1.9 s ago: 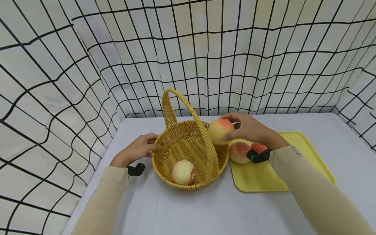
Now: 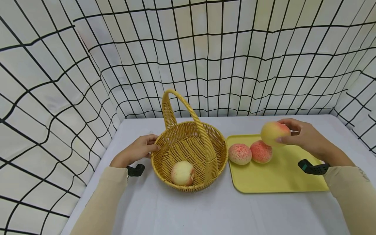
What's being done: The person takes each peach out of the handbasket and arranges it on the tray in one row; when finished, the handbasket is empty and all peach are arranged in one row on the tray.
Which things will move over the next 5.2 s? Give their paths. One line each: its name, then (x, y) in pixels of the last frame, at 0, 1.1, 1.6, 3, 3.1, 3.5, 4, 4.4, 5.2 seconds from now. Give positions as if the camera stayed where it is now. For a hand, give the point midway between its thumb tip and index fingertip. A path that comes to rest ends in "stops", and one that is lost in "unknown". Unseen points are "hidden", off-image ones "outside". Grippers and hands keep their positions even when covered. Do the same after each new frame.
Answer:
yellow peach with red tip: (275, 134) (284, 140) (283, 146) (283, 150) stops
right hand: (268, 132) (277, 138) (276, 143) (275, 145) (275, 142) (254, 122) (198, 129) (177, 145) (173, 165)

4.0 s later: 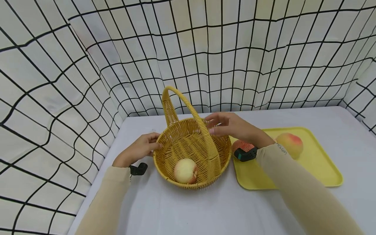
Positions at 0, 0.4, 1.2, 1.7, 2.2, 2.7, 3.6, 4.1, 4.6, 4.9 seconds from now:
pale peach with pink speckles: (186, 171) (186, 171) (186, 171) (187, 172) (189, 171) (190, 171) (197, 157) (209, 148) (223, 139) (233, 136)
right hand: (199, 126) (179, 142) (176, 162) (176, 166) (179, 169) (180, 170) (188, 155) (199, 145) (214, 138) (224, 134)

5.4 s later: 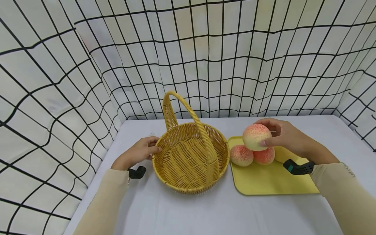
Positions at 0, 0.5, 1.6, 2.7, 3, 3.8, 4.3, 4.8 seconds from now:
pale peach with pink speckles: (257, 137) (289, 135) (311, 140) (309, 146) stops
right hand: (248, 134) (280, 132) (303, 137) (302, 142) stops

